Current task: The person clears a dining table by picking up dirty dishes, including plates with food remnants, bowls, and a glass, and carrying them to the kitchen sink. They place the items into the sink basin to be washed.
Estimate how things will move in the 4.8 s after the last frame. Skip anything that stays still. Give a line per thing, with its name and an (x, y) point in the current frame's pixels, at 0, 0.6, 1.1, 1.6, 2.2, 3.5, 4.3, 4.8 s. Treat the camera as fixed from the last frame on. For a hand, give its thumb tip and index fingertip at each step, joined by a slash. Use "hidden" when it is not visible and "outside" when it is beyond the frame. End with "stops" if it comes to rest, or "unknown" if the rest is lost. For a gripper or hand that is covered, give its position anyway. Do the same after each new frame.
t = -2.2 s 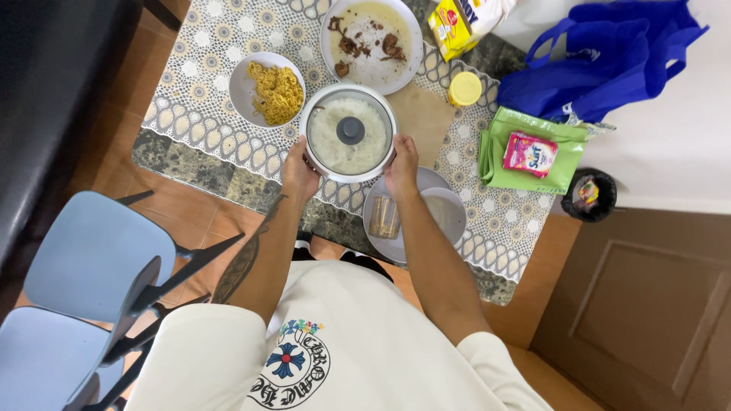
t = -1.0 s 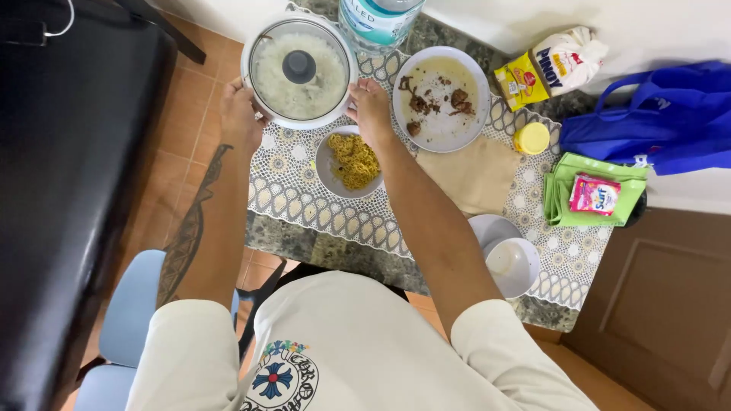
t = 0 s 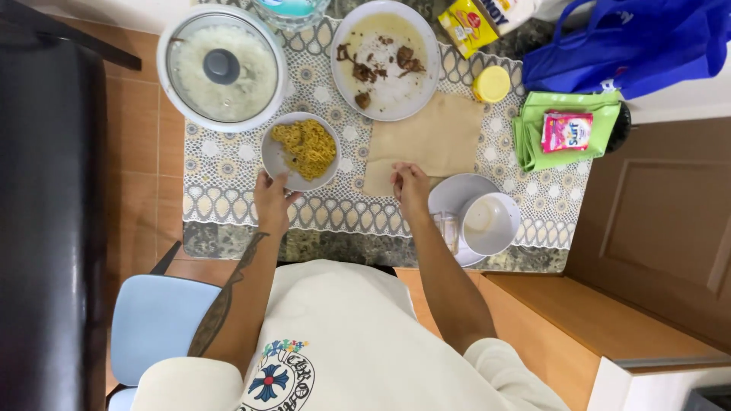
bowl of yellow noodles: (300, 151) (323, 150) (315, 144) (315, 146) (320, 145) (388, 231) (468, 330) outside
white plate with meat scraps: (385, 60) (385, 60) (386, 68) (406, 92) (429, 153) (482, 252) (516, 376) outside
left hand: (285, 174)/(282, 168) (312, 180)/(307, 173) (306, 174)/(299, 169) (300, 179)/(293, 172) (320, 181)/(305, 169) (363, 255)/(367, 237) (454, 348)/(461, 325) outside
right hand: (400, 165)/(395, 166) (430, 124)/(422, 127) (420, 112)/(418, 114) (443, 145)/(441, 141) (466, 204)/(464, 200) (488, 314)/(487, 310) outside outside

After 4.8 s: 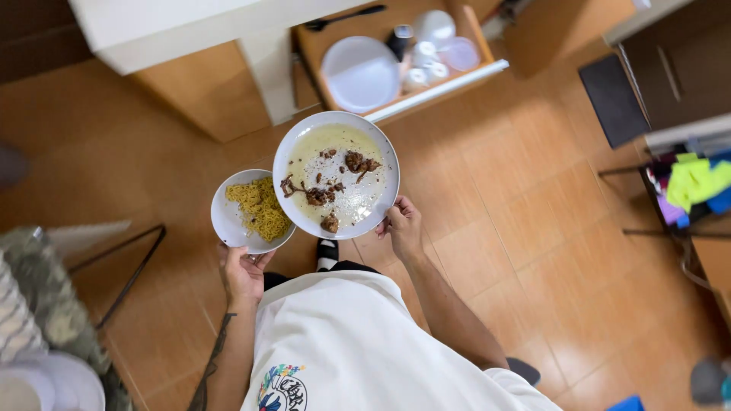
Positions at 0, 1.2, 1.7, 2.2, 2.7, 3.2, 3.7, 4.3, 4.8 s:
bowl of yellow noodles: (254, 211) (450, 125) (454, 143) (418, 129) (444, 106) (391, 151) (262, 258) (132, 249) (60, 222)
white plate with meat scraps: (336, 175) (538, 109) (541, 154) (493, 108) (508, 74) (432, 100) (289, 168) (112, 138) (96, 119)
left hand: (242, 245)/(234, 229) (435, 152)/(426, 141) (432, 165)/(422, 153) (404, 157)/(390, 150) (438, 134)/(423, 127) (400, 184)/(383, 180) (279, 291)/(265, 289) (145, 284)/(141, 280) (66, 258)/(69, 251)
right hand: (389, 208)/(384, 203) (589, 146)/(585, 144) (582, 194)/(578, 191) (541, 131)/(535, 128) (564, 86)/(560, 86) (490, 90)/(487, 90) (342, 150)/(340, 153) (159, 132)/(159, 136) (129, 124)/(131, 127)

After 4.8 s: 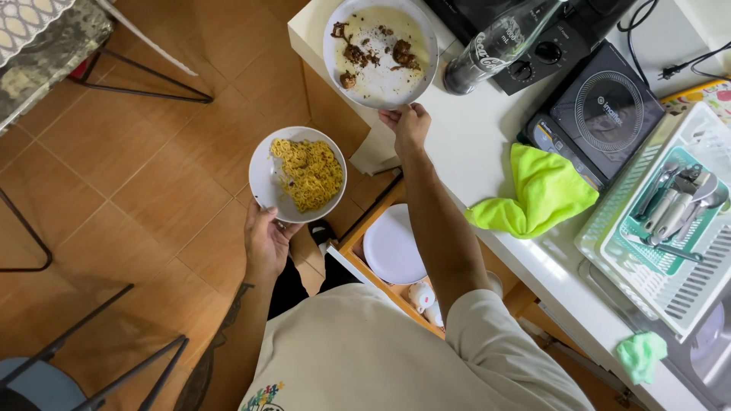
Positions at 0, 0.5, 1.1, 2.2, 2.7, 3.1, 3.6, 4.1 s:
bowl of yellow noodles: (298, 175) (295, 143) (394, 266) outside outside (714, 338) (706, 328) (706, 328)
left hand: (271, 208)/(271, 186) (253, 161)/(259, 141) (366, 257)/(383, 238) outside outside outside outside outside
right hand: (402, 103)/(398, 102) (353, 133)/(338, 133) (418, 314)/(420, 285) outside outside outside/(722, 368) outside/(730, 403) outside

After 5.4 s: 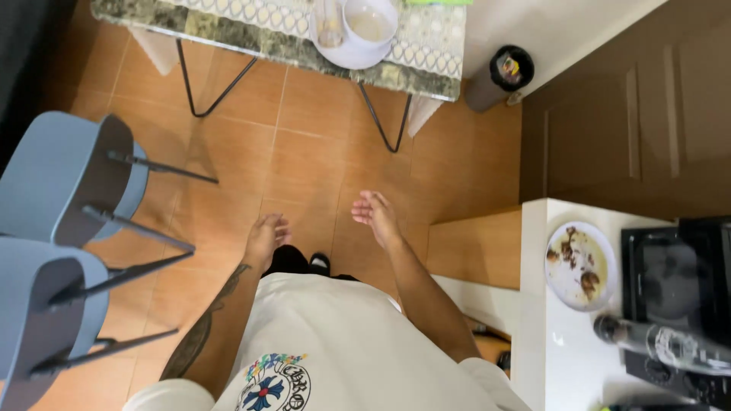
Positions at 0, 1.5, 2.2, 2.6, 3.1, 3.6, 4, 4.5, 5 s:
grey dinner plate: (353, 31) outside outside (458, 65) (472, 320) outside outside outside outside
empty dirty bowl: (370, 18) outside outside (466, 79) (469, 344) outside outside outside outside
clear drinking glass: (329, 23) outside outside (433, 59) (456, 289) outside outside outside outside
left hand: (276, 214)/(282, 216) outside/(301, 5) outside (432, 68)/(428, 70) (457, 275)/(466, 267) outside outside outside outside
right hand: (369, 192)/(361, 194) (387, 22)/(387, 25) (436, 25)/(429, 34) (459, 141)/(453, 143) (444, 381)/(449, 372) outside outside outside outside

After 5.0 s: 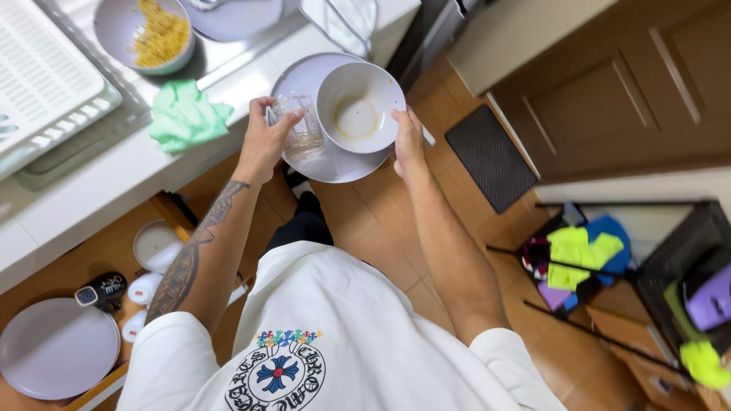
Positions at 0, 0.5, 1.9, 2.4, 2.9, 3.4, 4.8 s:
grey dinner plate: (331, 118) outside outside outside outside outside outside
empty dirty bowl: (360, 107) outside outside outside outside outside outside
clear drinking glass: (298, 126) outside outside outside stops
metal spoon and white rice paddle: hidden outside outside outside outside (214, 3) outside
left hand: (299, 108)/(276, 99) outside outside outside outside outside outside
right hand: (396, 111)/(387, 100) outside outside outside outside outside outside

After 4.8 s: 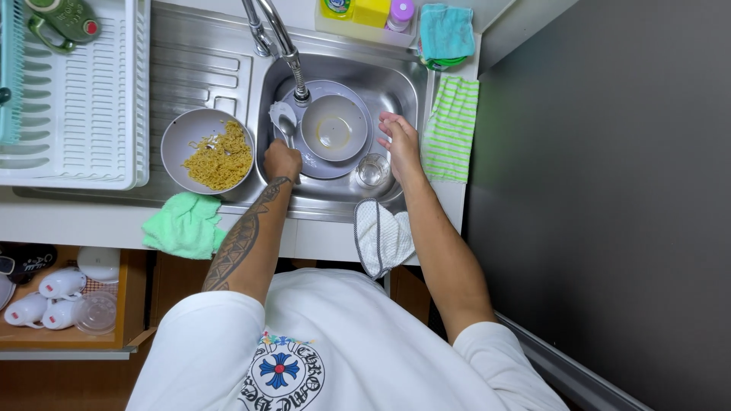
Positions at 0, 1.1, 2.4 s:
metal spoon and white rice paddle: (286, 130) (287, 147) hidden
white cloth with grey trim: (383, 236) (369, 254) hidden
left hand: (293, 149)/(290, 148) (353, 243)/(354, 235) outside
right hand: (388, 121)/(381, 113) (368, 234)/(373, 228) outside

